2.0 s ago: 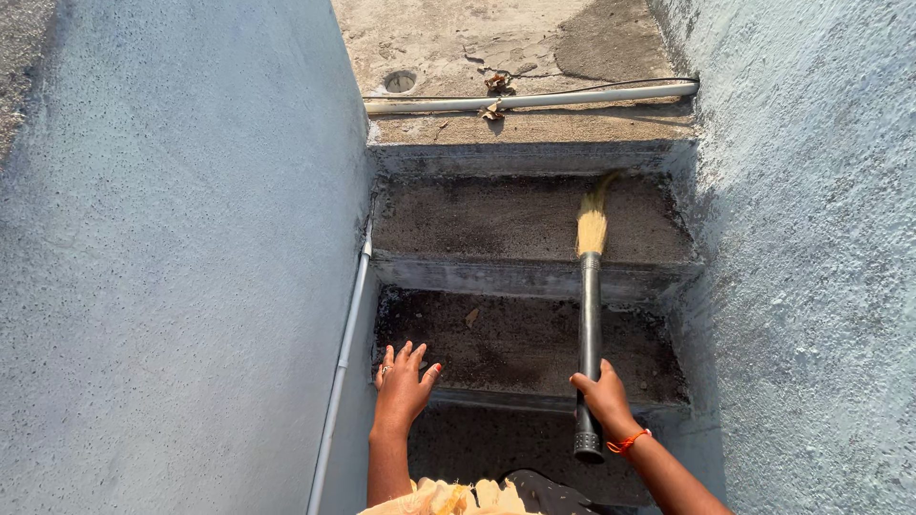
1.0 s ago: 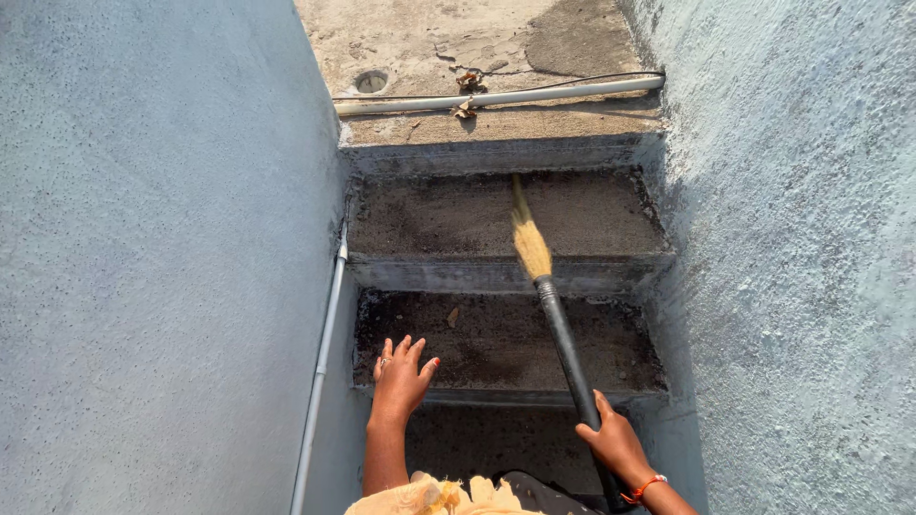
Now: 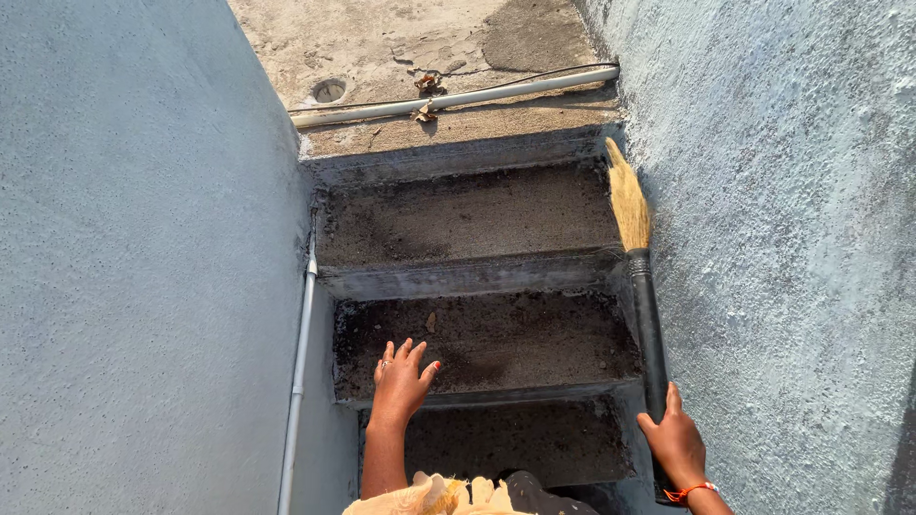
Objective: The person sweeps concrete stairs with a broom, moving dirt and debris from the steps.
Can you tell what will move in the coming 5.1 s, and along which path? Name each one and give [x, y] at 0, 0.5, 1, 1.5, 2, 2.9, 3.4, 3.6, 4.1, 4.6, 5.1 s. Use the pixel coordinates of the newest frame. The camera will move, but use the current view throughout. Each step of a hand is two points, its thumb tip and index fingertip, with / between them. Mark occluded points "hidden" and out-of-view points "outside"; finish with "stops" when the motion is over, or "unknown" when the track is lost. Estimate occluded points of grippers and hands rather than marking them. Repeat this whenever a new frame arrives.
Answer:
straw broom with black handle: [646, 312] [663, 319] [638, 320] [632, 334] [604, 324] [411, 336] [375, 339] [358, 337] [364, 322] [366, 306] [352, 296]
left hand: [437, 365]/[422, 345] [440, 365]/[425, 344] [441, 365]/[426, 344] [445, 363]/[430, 342] [444, 361]/[429, 339] [362, 390]/[345, 373] [320, 411]/[303, 395] [315, 410]/[298, 393] [304, 414]/[290, 396] [315, 415]/[301, 395] [306, 413]/[292, 392]
right hand: [640, 416]/[676, 383] [656, 415]/[689, 383] [647, 417]/[673, 376] [653, 442]/[676, 396] [632, 423]/[647, 377] [447, 412]/[452, 366] [406, 420]/[413, 392] [385, 409]/[390, 400] [386, 387]/[391, 383] [377, 362]/[382, 363] [372, 343]/[376, 349]

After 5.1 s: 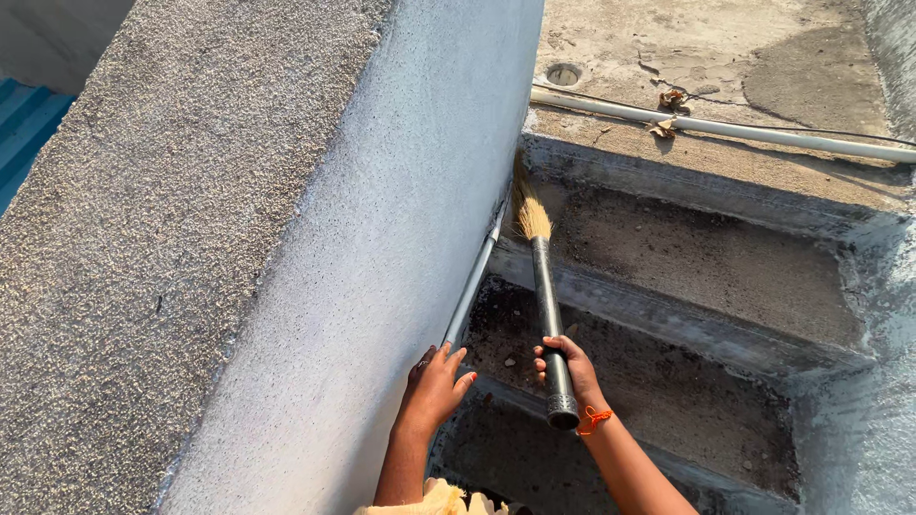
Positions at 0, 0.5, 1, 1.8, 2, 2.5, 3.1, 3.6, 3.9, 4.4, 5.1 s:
straw broom with black handle: [545, 283] [519, 264] [565, 311] [603, 347] [675, 357] [766, 385] [828, 419] [719, 407] [839, 439] [840, 444] [769, 403]
left hand: [471, 373]/[459, 346] [468, 375]/[457, 348] [483, 372]/[472, 345] [558, 388]/[543, 359] [566, 396]/[549, 366] [583, 398]/[564, 367] [614, 386]/[598, 356] [635, 384]/[621, 352] [636, 390]/[621, 358] [657, 396]/[640, 364] [618, 381]/[601, 351]
right hand: [550, 336]/[545, 342] [510, 307]/[514, 309] [554, 401]/[560, 386] [627, 438]/[625, 417] [692, 443]/[690, 435] [732, 465]/[767, 460] [779, 504]/[838, 480] outside/[762, 461] outside/[852, 500] outside outside/[810, 480]

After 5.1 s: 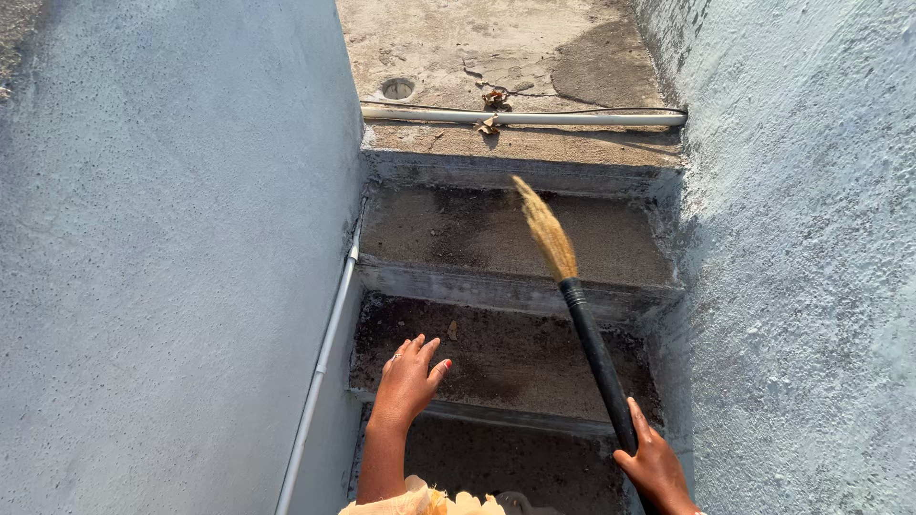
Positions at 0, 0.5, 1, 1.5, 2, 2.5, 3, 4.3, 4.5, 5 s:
straw broom with black handle: [594, 343] [542, 320] [553, 322] [565, 279] [557, 301] [538, 291] [579, 293] [592, 331] [528, 322] [538, 304]
left hand: [447, 363]/[433, 339] [409, 371]/[394, 349] [400, 374]/[384, 353] [404, 368]/[389, 348] [395, 383]/[380, 364] [389, 381]/[374, 364] [384, 377]/[366, 358] [409, 357]/[392, 336] [411, 356]/[395, 334] [394, 365]/[377, 346]
right hand: [621, 457]/[635, 399] [543, 393]/[564, 346] [556, 401]/[579, 355] [632, 365]/[619, 317] [639, 344]/[612, 309] [599, 366]/[600, 328] [624, 369]/[633, 332] [593, 400]/[620, 359] [518, 383]/[548, 343] [570, 383]/[576, 334]

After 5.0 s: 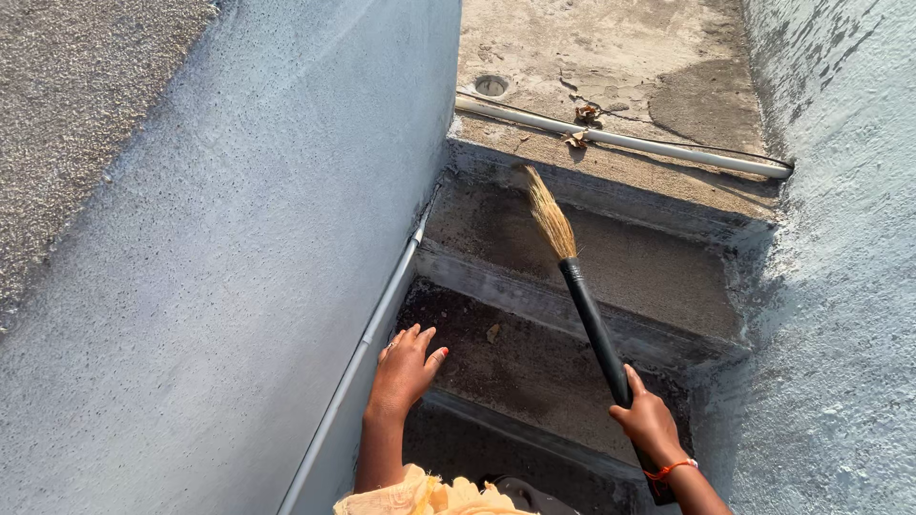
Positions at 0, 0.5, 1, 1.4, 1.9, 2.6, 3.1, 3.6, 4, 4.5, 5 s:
straw broom with black handle: [594, 325] [571, 324] [546, 316] [561, 294] [588, 338] [546, 381] [656, 403] [739, 422] [581, 405] [539, 360] [646, 367]
left hand: [445, 350]/[430, 328] [443, 357]/[429, 333] [448, 365]/[434, 344] [457, 367]/[443, 344] [454, 365]/[440, 341] [451, 357]/[438, 334] [509, 368]/[498, 343] [532, 383]/[522, 357] [542, 384]/[531, 356] [525, 381]/[514, 353] [465, 364]/[456, 318]
right hand: [611, 412]/[627, 364] [631, 412]/[626, 357] [589, 399]/[584, 345] [599, 374]/[598, 322] [676, 409]/[651, 346] [618, 498]/[612, 434] [638, 503]/[675, 465] [704, 502]/[752, 476] outside/[641, 456] [586, 463]/[587, 404] [614, 425]/[657, 403]

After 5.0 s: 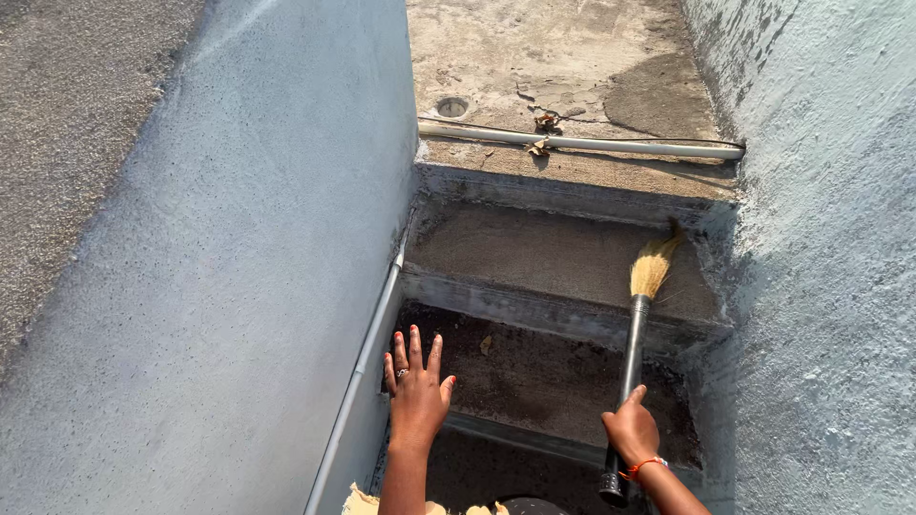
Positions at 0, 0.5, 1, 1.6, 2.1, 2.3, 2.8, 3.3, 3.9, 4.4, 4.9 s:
straw broom with black handle: [633, 353] [546, 296] [568, 311] [540, 308] [527, 292] [583, 334] [546, 296] [585, 274] [646, 323] [497, 355] [689, 395]
left hand: [453, 379]/[437, 335] [403, 386]/[384, 348] [402, 377]/[385, 344] [401, 374]/[385, 345] [417, 375]/[402, 347] [416, 383]/[400, 357] [435, 387]/[421, 359] [430, 391]/[416, 366] [441, 384]/[427, 358] [448, 386]/[435, 361] [476, 384]/[464, 359]
right hand: [611, 416]/[649, 388] [585, 369]/[582, 316] [654, 338]/[608, 304] [618, 328]/[579, 300] [598, 347]/[573, 312] [662, 326]/[615, 314] [596, 330]/[570, 298] [638, 314]/[615, 277] [729, 386]/[699, 340] [555, 430]/[538, 373] [636, 441]/[650, 445]

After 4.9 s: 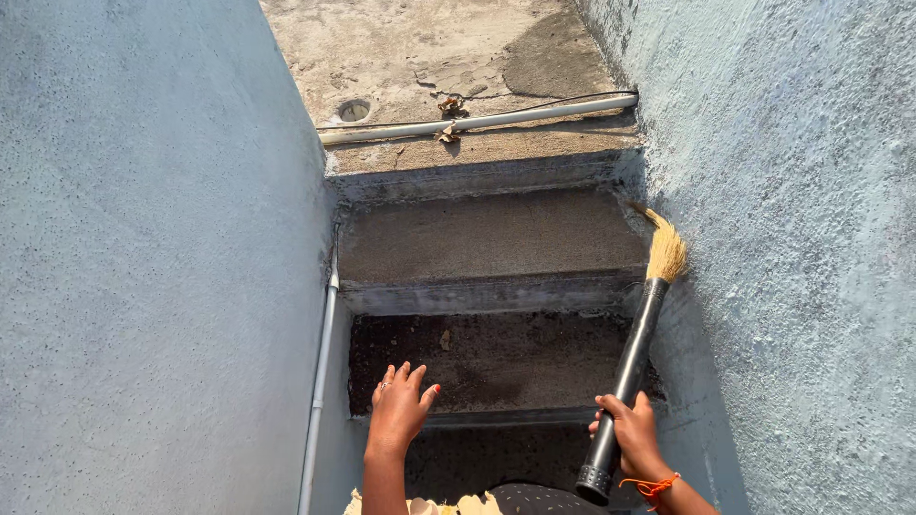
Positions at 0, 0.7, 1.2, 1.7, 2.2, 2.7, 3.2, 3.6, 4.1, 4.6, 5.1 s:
straw broom with black handle: [637, 343] [601, 247] [514, 257] [511, 225] [523, 193] [496, 174] [454, 156] [442, 149] [509, 213] [472, 186] [479, 218]
crumpled dry tan leaf: [448, 133] [448, 133] [448, 133] [374, 138] [305, 146] [305, 146] [305, 146] [305, 146] [295, 166] [310, 173] [329, 238]
curled dry brown leaf: [451, 106] [451, 106] [451, 106] [451, 106] [451, 106] [402, 114] [375, 113] [347, 71] [380, 94] stops
left hand: [436, 390]/[421, 367] [401, 425]/[383, 406] [398, 405]/[382, 388] [399, 411]/[384, 394] [380, 421]/[363, 411] [381, 435]/[364, 427] [404, 450]/[389, 443] [401, 440]/[387, 433] [392, 435]/[377, 428] [407, 429]/[391, 418] [402, 421]/[384, 408]
right hand: [599, 400]/[613, 399] [584, 305]/[601, 286] [540, 309]/[544, 262] [522, 285]/[539, 250] [549, 253]/[555, 199] [532, 208]/[522, 169] [479, 190]/[474, 165] [476, 191]/[471, 153] [613, 212]/[577, 182] [520, 186]/[492, 175] [538, 224]/[517, 208]

